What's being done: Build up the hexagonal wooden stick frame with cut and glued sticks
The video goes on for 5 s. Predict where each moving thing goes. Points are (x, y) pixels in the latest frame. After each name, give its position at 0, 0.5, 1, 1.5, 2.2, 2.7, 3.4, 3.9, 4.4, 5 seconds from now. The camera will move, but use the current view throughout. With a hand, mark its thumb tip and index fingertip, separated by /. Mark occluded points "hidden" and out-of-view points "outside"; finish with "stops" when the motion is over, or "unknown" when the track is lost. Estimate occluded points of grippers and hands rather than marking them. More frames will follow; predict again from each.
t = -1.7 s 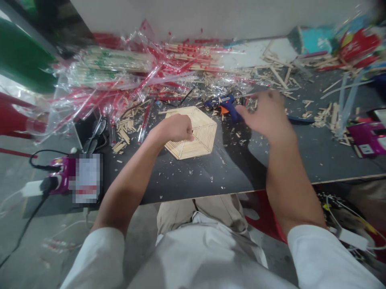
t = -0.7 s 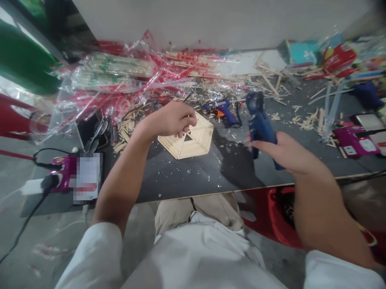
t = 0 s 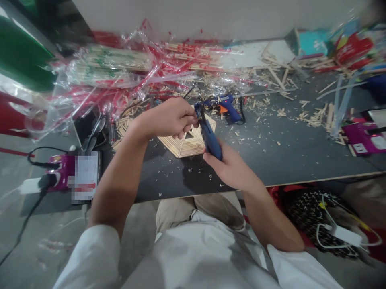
dark blue hand cutter: (207, 132) (206, 134) (205, 133) (207, 132) (216, 129) (265, 126) (279, 121) (284, 126) stops
blue glue gun with orange trigger: (226, 104) (226, 104) (226, 104) (226, 104) (226, 104) (226, 104) (226, 104) (224, 102) (224, 97) (206, 110)
left hand: (193, 124)/(185, 135) (193, 125)/(186, 135) (188, 124)/(184, 134) (192, 125)/(186, 134) (190, 125)/(186, 133) (180, 128)/(186, 125) (172, 129)/(178, 131) (176, 130)/(178, 132) (178, 127)/(182, 127) (174, 128)/(180, 126)
right hand: (203, 154)/(205, 152) (200, 157)/(205, 151) (198, 154)/(204, 152) (200, 151)/(206, 152) (206, 143)/(213, 152) (253, 141)/(260, 148) (265, 127)/(280, 120) (213, 113)/(225, 108) (221, 111)/(229, 103) (205, 120)/(210, 116)

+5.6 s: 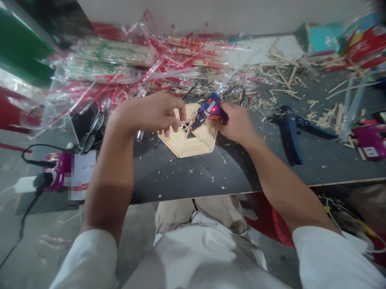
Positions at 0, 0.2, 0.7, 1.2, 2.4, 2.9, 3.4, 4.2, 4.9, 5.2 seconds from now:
blue glue gun with orange trigger: (210, 108) (216, 104) (228, 92) (227, 93) (223, 96) (225, 95) (226, 94) (225, 94) (227, 94) (232, 91)
short wooden stick piece: (177, 115) (178, 114) (179, 110) (191, 116) (190, 117) (193, 103) (195, 99) (194, 96) (193, 98) (192, 112)
left hand: (180, 127)/(183, 125) (180, 126)/(181, 127) (188, 120)/(185, 119) (192, 123)/(188, 122) (193, 123)/(187, 122) (193, 110)/(190, 107) (196, 104)/(191, 102) (200, 97)/(192, 98) (197, 103)/(188, 100) (193, 118)/(187, 116)
right hand: (207, 119)/(213, 115) (212, 116)/(217, 110) (218, 108)/(224, 104) (217, 109)/(223, 102) (215, 110)/(222, 105) (213, 110)/(225, 106) (216, 108)/(223, 105) (216, 108)/(222, 108) (216, 106)/(223, 107) (219, 104)/(227, 102)

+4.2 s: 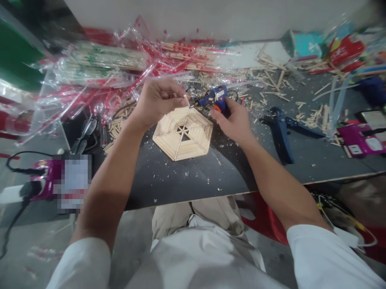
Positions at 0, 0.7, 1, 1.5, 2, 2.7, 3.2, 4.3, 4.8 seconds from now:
short wooden stick piece: (186, 100) (186, 102) (185, 116) hidden hidden hidden hidden hidden hidden
left hand: (192, 101)/(185, 102) (190, 107)/(181, 104) (186, 121)/(181, 120) (184, 139)/(184, 140) (184, 139)/(184, 141) (187, 139)/(185, 141) (188, 140)/(182, 142) stops

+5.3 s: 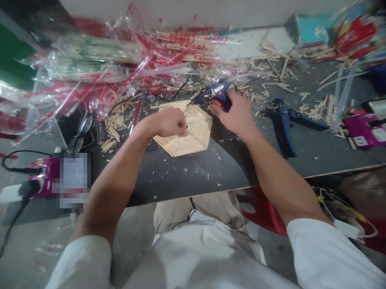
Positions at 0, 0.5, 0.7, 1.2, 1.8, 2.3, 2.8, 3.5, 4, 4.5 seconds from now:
blue glue gun with orange trigger: (215, 93) (215, 93) (215, 93) (215, 93) (211, 95) (201, 107) (201, 108) (201, 107) (204, 103) (210, 97)
left hand: (185, 134)/(180, 136) (185, 134)/(181, 136) (185, 134)/(181, 136) (185, 134)/(182, 136) (166, 117)/(164, 118) (165, 119)/(158, 117) (166, 120)/(158, 119) (170, 124)/(159, 120) (169, 126)/(165, 126) (179, 141)/(174, 134)
right hand: (209, 108)/(217, 102) (207, 108)/(217, 103) (207, 107)/(217, 103) (208, 108)/(217, 103) (207, 109)/(212, 103) (201, 117)/(205, 109) (201, 117)/(203, 107) (202, 116)/(203, 106) (203, 115)/(205, 104) (206, 110)/(211, 100)

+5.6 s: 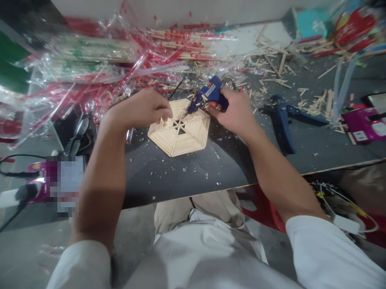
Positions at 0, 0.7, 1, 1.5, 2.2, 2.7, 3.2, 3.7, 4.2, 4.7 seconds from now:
short wooden stick piece: (163, 122) (175, 124) (177, 123) (181, 127) hidden hidden hidden hidden hidden hidden
left hand: (170, 115)/(168, 121) (172, 124)/(169, 128) (175, 122)/(172, 124) (171, 123)/(175, 129) (182, 136)/(179, 137) (182, 135)/(178, 137) (183, 134)/(179, 137) (187, 131)/(177, 134) (184, 126)/(174, 130) (156, 105)/(159, 114)
right hand: (205, 107)/(211, 100) (209, 110)/(214, 103) (206, 107)/(211, 102) (210, 109)/(215, 104) (213, 107)/(217, 100) (212, 108)/(218, 104) stops

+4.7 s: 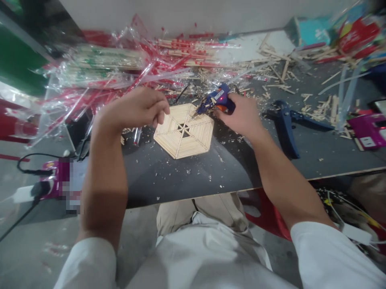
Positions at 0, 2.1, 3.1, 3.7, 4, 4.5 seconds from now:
blue glue gun with orange trigger: (218, 98) (227, 92) (226, 98) stops
long thin wooden stick: hidden hidden (198, 120) (200, 121) (199, 123) (197, 130)
right hand: (216, 113)/(222, 110) (222, 106)/(228, 103) (202, 122)/(200, 112) (208, 118)/(208, 120) (207, 121)/(207, 123) (201, 130)/(202, 131)

